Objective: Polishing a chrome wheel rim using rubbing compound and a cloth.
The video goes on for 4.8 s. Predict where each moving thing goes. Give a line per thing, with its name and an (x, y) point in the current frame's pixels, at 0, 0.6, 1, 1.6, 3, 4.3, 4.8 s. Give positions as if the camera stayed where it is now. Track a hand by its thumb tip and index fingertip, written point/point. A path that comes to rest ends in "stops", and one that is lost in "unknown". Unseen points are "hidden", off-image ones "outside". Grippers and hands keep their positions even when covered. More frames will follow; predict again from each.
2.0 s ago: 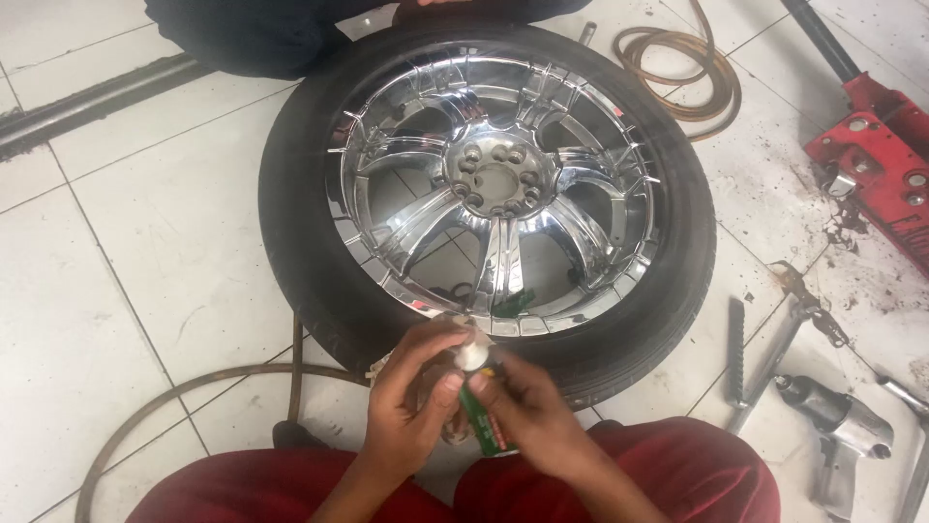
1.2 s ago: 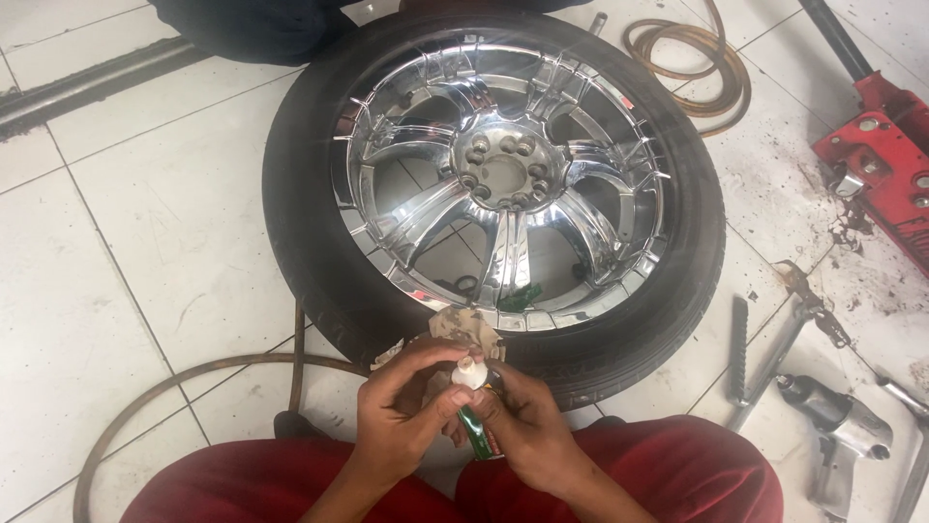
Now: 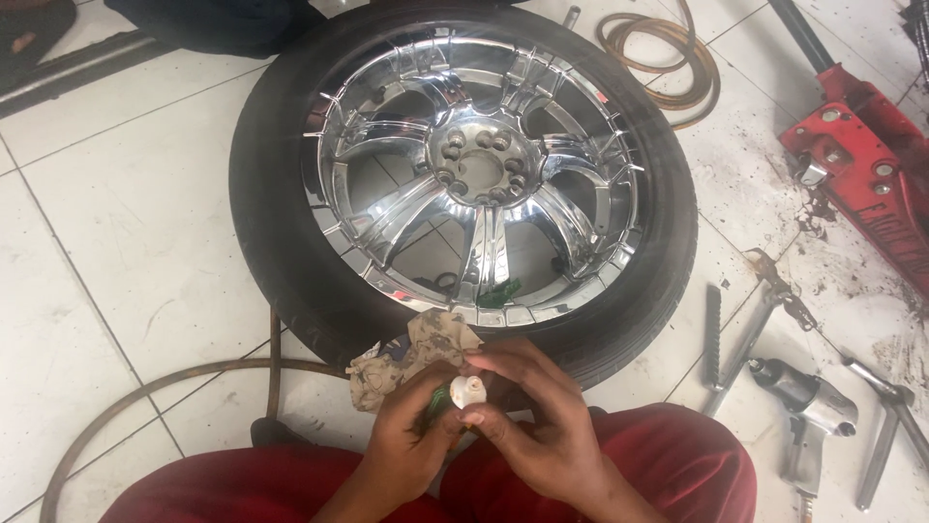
green KIT rubbing compound tube: (443, 402) (353, 291) (362, 296) (361, 299) (360, 298) (356, 316) (350, 318)
small green scouring pad: (498, 293) (515, 287) (559, 201) (559, 210) (555, 209) (560, 207) (574, 221)
left hand: (470, 407)/(473, 384) (374, 271)/(354, 236) (381, 275)/(358, 244) (382, 276)/(360, 249) (380, 272)/(362, 248) (361, 279)/(349, 259) (348, 287)/(342, 247)
right hand: (466, 415)/(470, 357) (507, 291)/(516, 281) (588, 221)/(578, 203) (569, 228)/(563, 210) (559, 215)/(556, 212) (550, 243)/(556, 215) (582, 248)/(579, 221)

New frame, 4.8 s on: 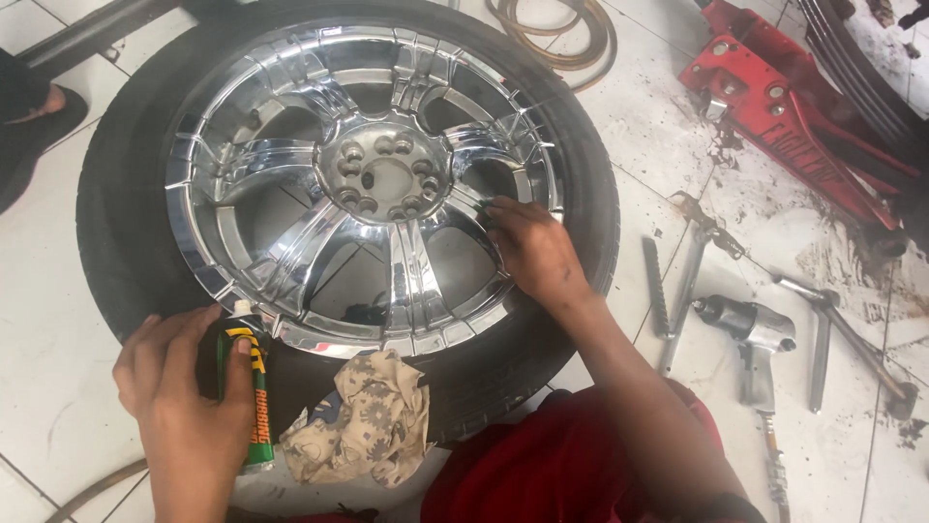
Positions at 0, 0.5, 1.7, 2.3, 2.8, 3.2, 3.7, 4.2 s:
stained beige cloth: (360, 421) (360, 421) (367, 407) (376, 411) (443, 419) (471, 437) stops
small green scouring pad: (483, 211) (477, 199) hidden hidden hidden (630, 153) (607, 165) (553, 208)
left hand: (238, 353)/(214, 313) (232, 365)/(219, 339) (410, 376)/(386, 347) (415, 405)/(404, 398) (432, 388)/(417, 361) (513, 256)/(488, 209) (526, 282)/(513, 249) (481, 352)/(468, 304)
right hand: (498, 237)/(488, 209) (467, 193)/(466, 183) (493, 238)/(492, 235) (500, 241)/(501, 236) (606, 166)/(613, 151) (629, 158)/(634, 141) (605, 172)/(608, 159) (564, 219)/(550, 199)

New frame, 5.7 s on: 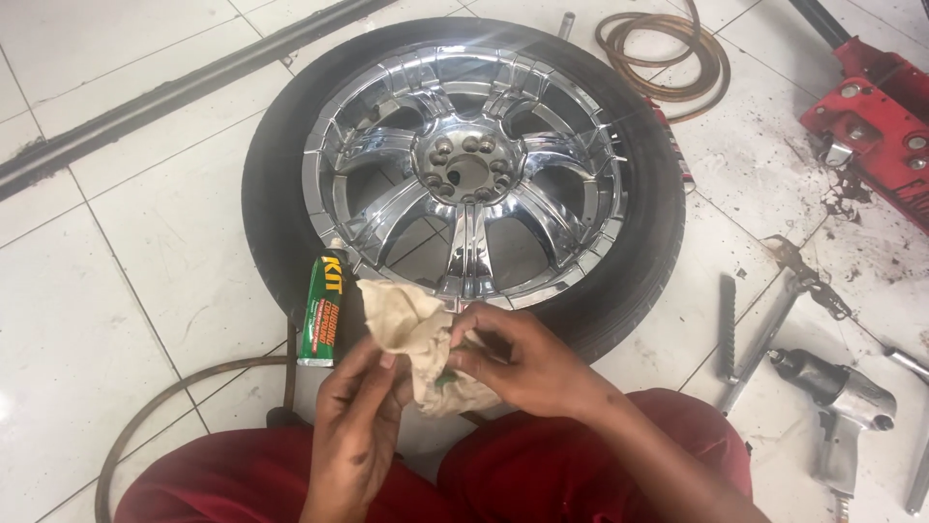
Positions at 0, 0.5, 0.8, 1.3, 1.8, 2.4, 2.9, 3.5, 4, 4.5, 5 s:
stained beige cloth: (421, 346) (434, 359) (429, 373) (431, 365) (458, 247) (470, 233) (467, 239) (473, 242) (467, 248) (450, 246) (448, 255)
small green scouring pad: (446, 378) (443, 365) (434, 362) (434, 360) (468, 224) (468, 214) (470, 223) (479, 227) (458, 226) (452, 218) (456, 217)
left hand: (382, 361)/(404, 332) (433, 381)/(363, 312) (412, 379)/(358, 307) (426, 379)/(378, 308) (456, 239)/(424, 195) (455, 227)/(453, 185) (467, 242)/(460, 210) (468, 240)/(467, 219) (450, 234)/(452, 223) stops
right hand: (453, 367)/(452, 353) (453, 369)/(439, 312) (454, 360)/(455, 307) (459, 359)/(436, 325) (467, 246)/(470, 223) (477, 227)/(474, 209) (479, 239)/(477, 216) (485, 245)/(488, 225) (466, 245)/(471, 220) (468, 225)/(466, 199) (449, 244)/(458, 197)

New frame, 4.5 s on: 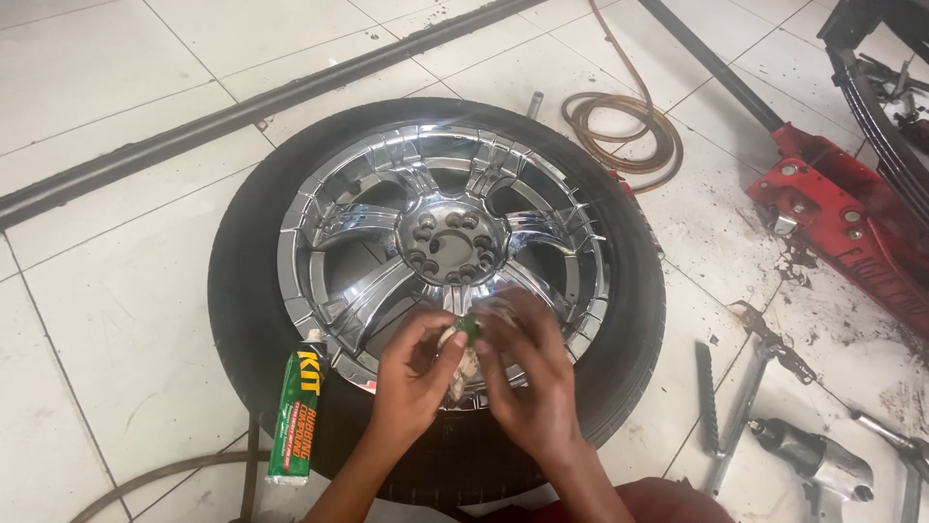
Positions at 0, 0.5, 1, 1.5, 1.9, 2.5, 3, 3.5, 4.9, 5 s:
stained beige cloth: (464, 357) (461, 365) (482, 374) (530, 406) (589, 302) (542, 294) (546, 307) (551, 320) (557, 343) (572, 345)
small green scouring pad: (466, 327) (471, 327) (483, 335) (521, 365) (580, 276) hidden hidden hidden hidden hidden
left hand: (463, 343)/(461, 327) (455, 345)/(460, 331) (471, 344)/(468, 313) (503, 373)/(506, 348) (536, 287)/(541, 251) (517, 280)/(528, 258) (506, 258)/(515, 239) (512, 258)/(519, 250) (536, 275)/(539, 271) (535, 274)/(536, 274)
right hand: (488, 340)/(486, 312) (464, 357)/(473, 305) (487, 353)/(479, 316) (526, 377)/(526, 360) (574, 285)/(586, 266) (545, 286)/(546, 275) (551, 291)/(548, 282) (552, 301)/(549, 294) (565, 308)/(565, 301) (576, 321)/(574, 313)

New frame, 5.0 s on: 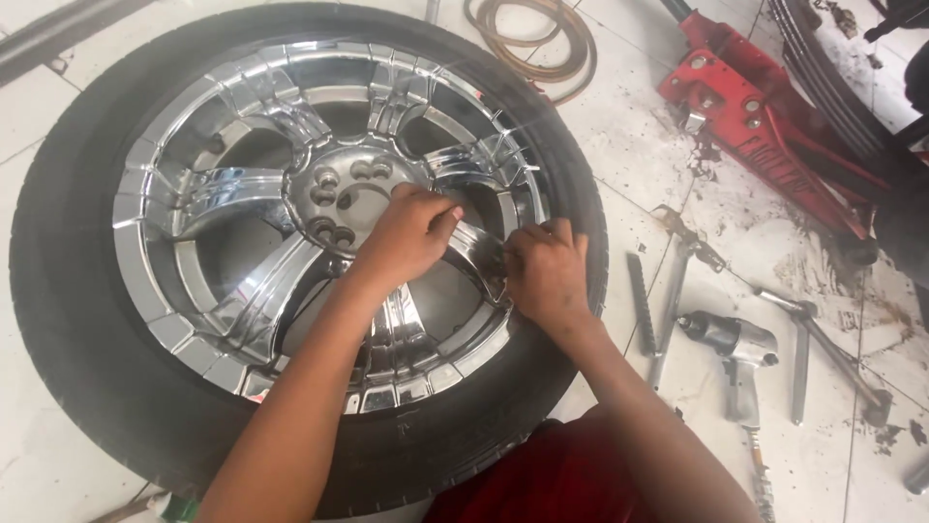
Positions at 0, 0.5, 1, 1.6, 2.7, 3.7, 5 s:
stained beige cloth: (507, 288) (506, 290) (505, 292) (492, 292) (456, 263) hidden hidden
left hand: (458, 211)/(459, 210) (452, 195)/(454, 198) (450, 199)/(449, 193) (449, 204)/(448, 201) (428, 169)/(435, 166) (425, 172)/(427, 168) (441, 178)/(443, 160)
right hand: (509, 259)/(506, 252) (486, 238)/(487, 236) (503, 262)/(501, 259) (493, 259)/(491, 261) (460, 241)/(453, 234) (449, 260)/(432, 242) (470, 273)/(438, 247)

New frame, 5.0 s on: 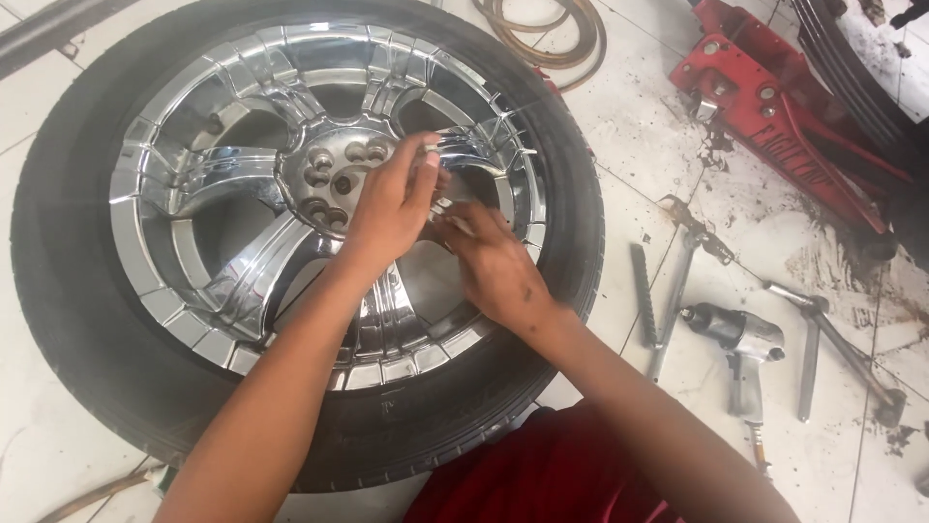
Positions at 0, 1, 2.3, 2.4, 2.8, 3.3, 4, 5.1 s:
stained beige cloth: hidden (465, 241) (480, 293) (464, 311) (524, 215) (510, 233) (494, 255) (568, 208)
left hand: (435, 159)/(438, 141) (426, 151)/(432, 141) (439, 170)/(440, 149) (439, 167)/(441, 147) (440, 168)/(438, 147) (431, 157)/(433, 139) (431, 158)/(431, 137) (501, 219)/(499, 218)
right hand: (464, 256)/(431, 229) (461, 227)/(466, 214) (480, 300)/(482, 284) (468, 312)/(477, 301) (523, 185)/(527, 177) (501, 255)/(503, 251) (502, 247)/(501, 181) (568, 178)/(570, 167)

